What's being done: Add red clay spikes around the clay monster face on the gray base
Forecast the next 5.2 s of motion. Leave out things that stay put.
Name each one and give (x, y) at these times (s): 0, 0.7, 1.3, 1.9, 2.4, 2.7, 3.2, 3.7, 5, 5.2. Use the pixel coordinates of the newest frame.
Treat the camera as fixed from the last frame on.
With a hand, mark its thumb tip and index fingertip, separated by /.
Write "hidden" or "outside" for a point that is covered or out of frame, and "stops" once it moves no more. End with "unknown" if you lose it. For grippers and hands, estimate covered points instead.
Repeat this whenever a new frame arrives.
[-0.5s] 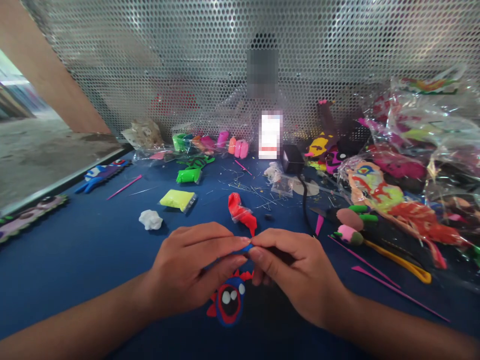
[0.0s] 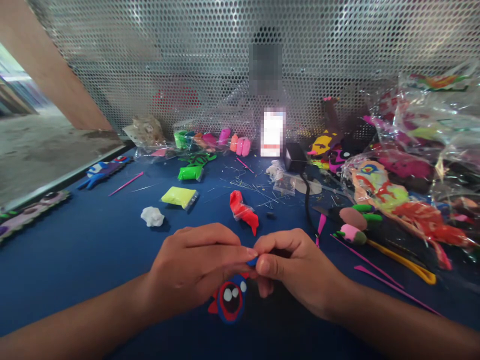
small blue clay piece: (253, 262) (251, 246) (248, 249) (246, 249) (246, 255) hidden hidden hidden (246, 248) (247, 246)
left hand: (250, 260)/(255, 255) (246, 257)/(248, 241) (245, 251)/(253, 243) (246, 254)/(252, 244) (248, 256)/(255, 247) (248, 260)/(256, 247) (248, 258)/(254, 247) (247, 256)/(257, 248) (244, 251)/(254, 242) (243, 249)/(252, 242)
right hand: (250, 267)/(251, 272) (247, 256)/(242, 252) (251, 249)/(244, 256) (251, 247)/(245, 255) (245, 257)/(241, 258) (241, 264)/(242, 265) (246, 254)/(238, 259) (248, 254)/(247, 264) (250, 247)/(253, 266) (253, 241)/(255, 267)

